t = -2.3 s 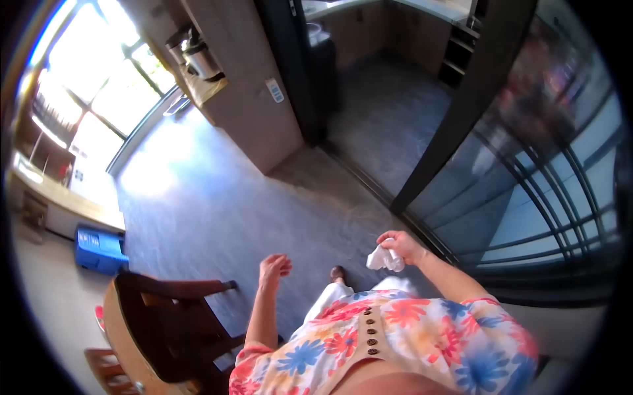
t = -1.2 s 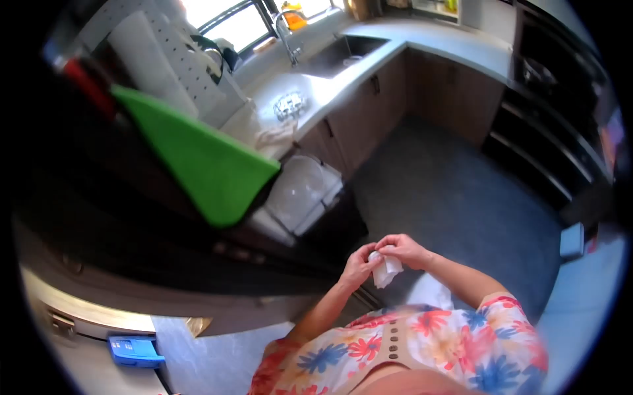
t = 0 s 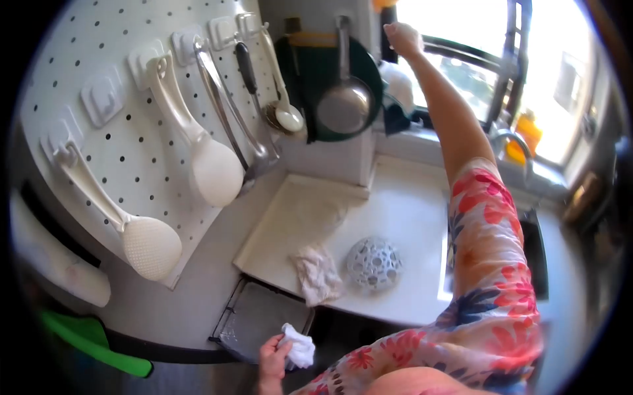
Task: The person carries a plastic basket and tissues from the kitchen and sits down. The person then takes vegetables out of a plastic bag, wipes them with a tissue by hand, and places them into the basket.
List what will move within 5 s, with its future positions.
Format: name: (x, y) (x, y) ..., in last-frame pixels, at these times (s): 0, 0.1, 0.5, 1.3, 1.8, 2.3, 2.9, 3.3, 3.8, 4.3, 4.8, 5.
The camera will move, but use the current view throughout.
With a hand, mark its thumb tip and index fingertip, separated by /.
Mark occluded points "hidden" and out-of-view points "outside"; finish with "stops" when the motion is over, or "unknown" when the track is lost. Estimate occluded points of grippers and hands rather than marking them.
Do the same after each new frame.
white tissue: (298, 347) (305, 341) (317, 324) (314, 330) outside outside outside outside hidden hidden hidden hidden
orange plastic basket: (384, 4) (384, 4) outside outside (429, 296) outside outside outside hidden hidden hidden hidden
left hand: (290, 343)/(289, 335) (296, 339)/(293, 331) (308, 323)/(307, 316) (307, 329)/(305, 322) outside/(257, 394) outside outside outside unknown
right hand: (385, 24)/(391, 30) (375, 8)/(385, 12) outside outside (493, 272)/(496, 261) outside/(238, 393) (153, 357)/(159, 354) outside unknown

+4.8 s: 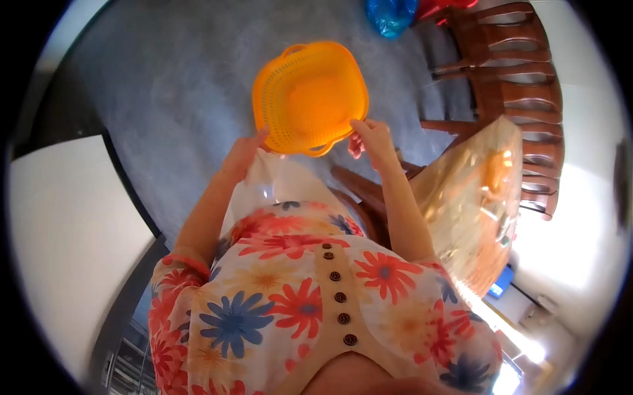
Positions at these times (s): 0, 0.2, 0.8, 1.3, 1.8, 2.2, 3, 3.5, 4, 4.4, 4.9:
white tissue: (263, 166) (298, 106) (357, 22) (388, 26) (399, 2) outside (389, 10) (400, 24) (399, 25) (390, 21) (392, 7)
orange plastic basket: (311, 99) (343, 39) outside outside outside outside outside outside stops
blue plastic bag: (392, 15) (392, 15) (392, 15) (392, 15) (392, 15) (392, 15) (391, 14) (387, 21) (386, 15) (387, 12) outside
left hand: (264, 127)/(268, 147) (303, 69)/(303, 83) (358, 7)/(357, 14) (373, 11)/(372, 18) outside outside (385, 1)/(384, 3) (392, 21)/(390, 25) (394, 26)/(391, 32) (384, 19)/(380, 25) (386, 4)/(383, 6)
right hand: (353, 121)/(351, 135) (386, 55)/(383, 69) (438, 68)/(436, 68) (477, 16)/(476, 21) outside outside outside outside outside outside outside

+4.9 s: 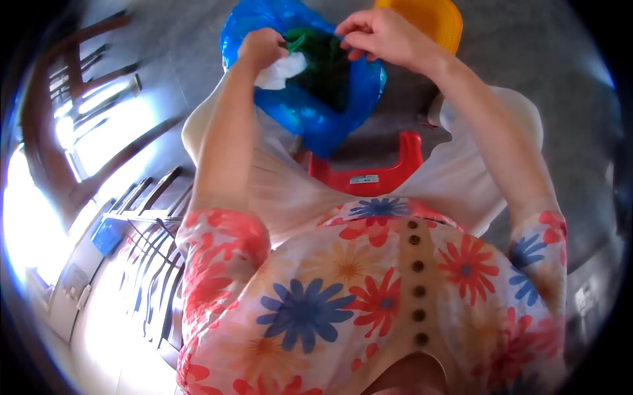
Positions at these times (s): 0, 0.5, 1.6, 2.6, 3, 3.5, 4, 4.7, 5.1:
white tissue: (281, 71) (357, 151) (285, 77) (293, 61) (301, 47) (319, 115) (213, 271) (208, 237) (230, 262)
bunch of long green bean pods: (299, 43) (351, 56) (363, 14) (306, 25) (325, 8) (286, 63) (193, 248) (227, 254) (215, 247)
left hand: (283, 52)/(284, 46) (355, 122)/(369, 104) (286, 75)/(286, 62) outside/(303, 15) (308, 1)/(319, 8) (323, 77)/(320, 67) (206, 248)/(203, 246) (214, 230)/(207, 231) (236, 253)/(231, 251)
right hand: (345, 36)/(338, 34) (328, 49)/(331, 54) (342, 5)/(340, 9) (293, 7)/(289, 20) outside (271, 71)/(268, 54) (308, 104)/(288, 81) (320, 21)/(312, 23) (310, 22)/(302, 23)

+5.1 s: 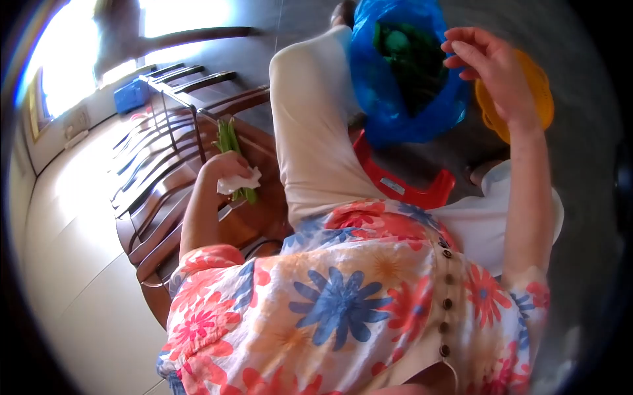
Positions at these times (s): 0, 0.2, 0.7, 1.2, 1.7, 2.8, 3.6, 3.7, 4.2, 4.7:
white tissue: (239, 181) (227, 170) (494, 60) (498, 64) (479, 68) (431, 36) (487, 19) (496, 23) (459, 40) (467, 60)
bunch of long green bean pods: (233, 160) (225, 134) stops
curved green-brown chili pepper: hidden hidden hidden hidden (403, 68) (423, 33) (449, 21) (433, 27) (455, 23) (472, 44)
left hand: (250, 176)/(246, 172) (234, 160)/(235, 150) (436, 50)/(439, 48) (418, 82)/(416, 81) (393, 67)/(389, 66) (420, 43)/(423, 38) (438, 29)/(437, 23) (428, 32)/(429, 25) (448, 13)/(454, 13) (459, 28)/(465, 25)
right hand: (458, 45)/(448, 38) (454, 48)/(443, 41) (500, 37)/(494, 31) (515, 36)/(506, 29) (494, 44)/(488, 38) (431, 36)/(436, 33) (494, 10)/(495, 12) (509, 13)/(509, 14) (466, 22)/(463, 19) (473, 27)/(466, 33)

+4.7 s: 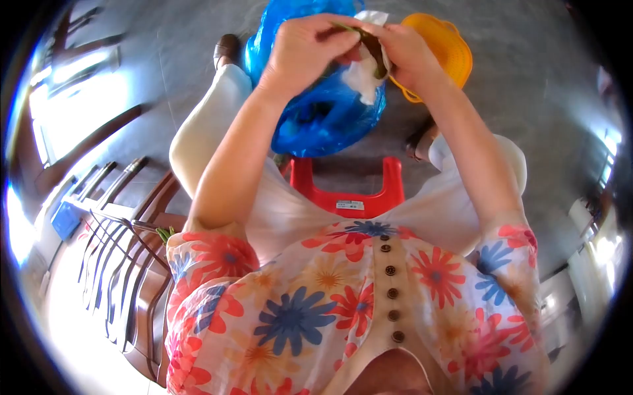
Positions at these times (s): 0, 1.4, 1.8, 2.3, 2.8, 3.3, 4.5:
white tissue: (368, 61) (378, 41) (384, 44) (374, 46) (375, 24) (373, 21) (392, 34)
curved green-brown chili pepper: (370, 43) (367, 41) (355, 24) (356, 32) (350, 22) (353, 26) (365, 50)
left hand: (352, 34)/(357, 25) (346, 25)/(349, 16) (343, 23)/(345, 16) (341, 25)/(336, 14) (337, 17)/(331, 12) (334, 16)/(334, 9) (367, 51)/(375, 9)
right hand: (365, 22)/(357, 30) (366, 29)/(361, 26) (382, 4)/(372, 12) (366, 26)/(350, 29) (384, 11)/(365, 14) (375, 16)/(371, 22) (380, 29)/(362, 30)

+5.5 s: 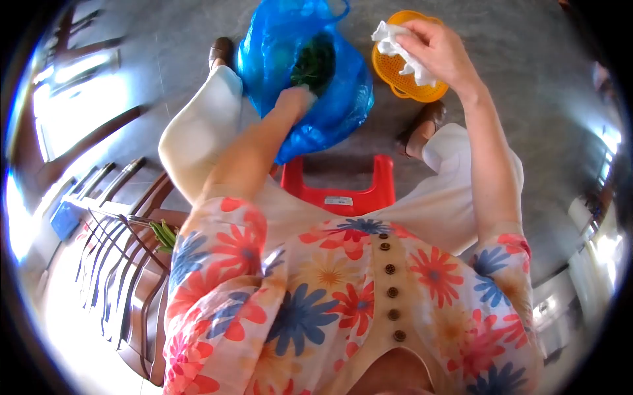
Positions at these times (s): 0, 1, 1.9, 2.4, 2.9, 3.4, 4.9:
white tissue: (402, 51) (353, 19) (370, 15) (341, 59) (351, 7) (341, 33) (370, 44)
red-orange chili pepper: hidden (350, 41) (349, 18) (317, 25) (335, 18) (332, 20) (353, 12)
left hand: (306, 103)/(307, 101) (338, 17)/(346, 16) (338, 12)/(344, 14) outside/(305, 9) (305, 3)/(318, 8) (311, 3)/(320, 12) (333, 22)/(332, 15)
right hand: (398, 39)/(398, 32) (367, 16)/(360, 9) (379, 2)/(379, 4) (347, 62)/(348, 55) (360, 8)/(360, 10) (349, 30)/(339, 39) (378, 28)/(366, 40)

